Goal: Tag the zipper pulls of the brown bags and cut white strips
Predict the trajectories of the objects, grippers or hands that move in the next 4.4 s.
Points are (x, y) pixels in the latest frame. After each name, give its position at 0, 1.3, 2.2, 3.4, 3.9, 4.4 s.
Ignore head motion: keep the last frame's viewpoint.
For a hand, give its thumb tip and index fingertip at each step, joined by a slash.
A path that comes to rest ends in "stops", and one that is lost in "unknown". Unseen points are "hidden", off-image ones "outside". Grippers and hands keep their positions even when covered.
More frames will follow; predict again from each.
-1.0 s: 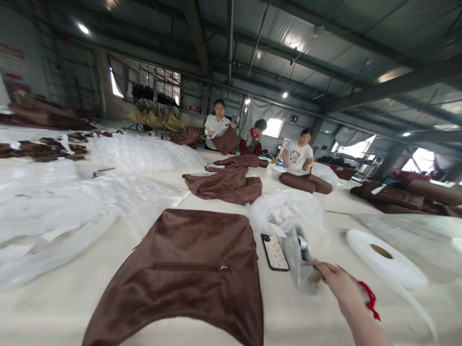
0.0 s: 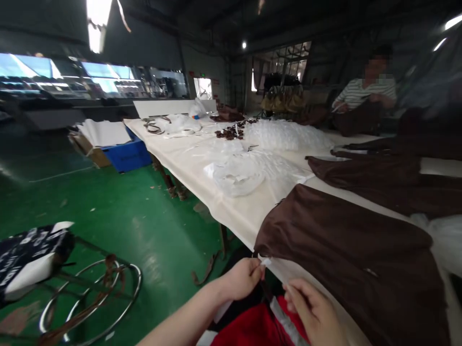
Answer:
brown shoulder bag: (354, 264) (348, 260) (349, 263) hidden (310, 200) (306, 217)
long white strip: (266, 262) (242, 290) (238, 294) hidden hidden hidden
right hand: (293, 293)/(288, 299) (261, 264)/(262, 279) (263, 272)/(261, 284) unknown

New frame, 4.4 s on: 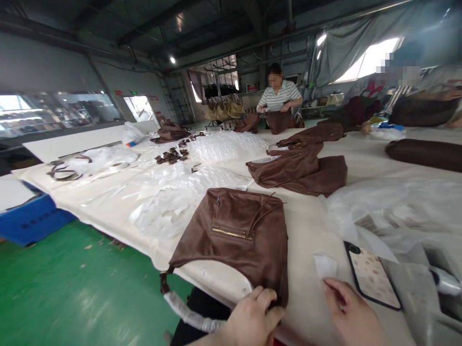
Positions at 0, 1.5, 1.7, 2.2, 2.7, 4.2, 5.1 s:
long white strip: hidden hidden (182, 281) (176, 304) (187, 310) (199, 307) (183, 320)
right hand: (325, 288)/(324, 284) (264, 244)/(255, 235) (262, 232)/(249, 226) (223, 293)/(227, 295) (225, 265)/(226, 267) (232, 259)/(231, 269) (231, 263)/(233, 268)

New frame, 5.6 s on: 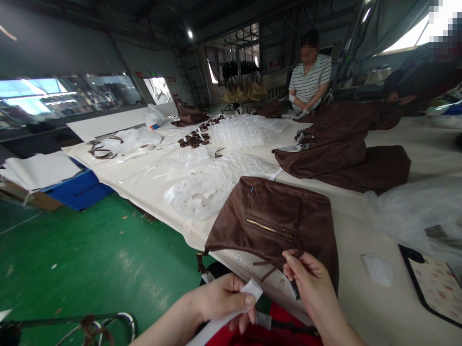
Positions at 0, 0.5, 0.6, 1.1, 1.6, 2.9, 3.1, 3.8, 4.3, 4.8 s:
long white strip: (230, 310) (225, 309) (227, 310) (230, 306) (235, 309) (256, 270) (257, 270) (268, 265) (274, 262) (275, 241)
left hand: (253, 296)/(254, 325) (255, 286)/(255, 309) (260, 291)/(260, 310) (273, 288)/(269, 297) (277, 296)/(269, 307) (284, 237)/(280, 250) (289, 236)/(284, 249) (282, 240)/(280, 254) (286, 237)/(290, 249) (275, 237)/(278, 243)
right hand: (288, 258)/(286, 255) (283, 266)/(282, 267) (278, 268)/(276, 269) (283, 250)/(281, 263) (278, 252)/(276, 258) (298, 251)/(292, 236) (298, 250)/(292, 237) (293, 249)/(286, 241) (294, 244)/(290, 246) (282, 239)/(281, 248)

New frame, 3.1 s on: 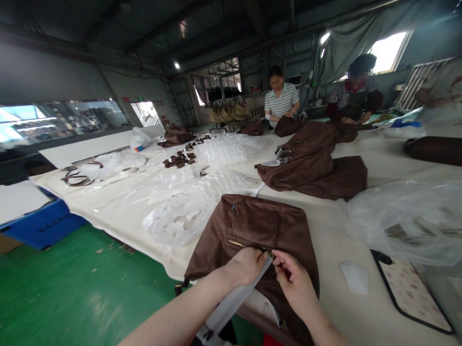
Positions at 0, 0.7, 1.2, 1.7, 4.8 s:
long white strip: (238, 296) (249, 289) (255, 284) (256, 261) (238, 297)
left hand: (268, 253)/(265, 268) (262, 258)/(261, 274) (266, 255)/(270, 268) (256, 256)/(260, 263) (258, 266)/(256, 278)
right hand: (278, 268)/(272, 254) (273, 267)/(266, 259) (274, 261)/(271, 264) (261, 257)/(263, 268) (404, 334)/(398, 331)

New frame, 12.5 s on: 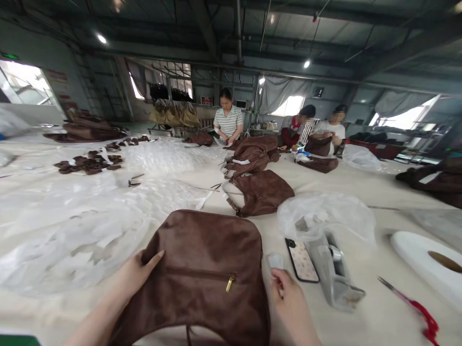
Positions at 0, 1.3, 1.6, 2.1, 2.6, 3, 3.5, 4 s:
small white paper piece: (275, 262) (283, 267) (239, 306) (205, 317) (206, 308) (212, 292) stops
right hand: (270, 282)/(268, 277) (290, 269)/(287, 268) (250, 301)/(248, 317) (230, 287)/(236, 295) (225, 288)/(225, 299) (224, 295)/(226, 307) (223, 297)/(222, 306) (224, 295)/(221, 310)

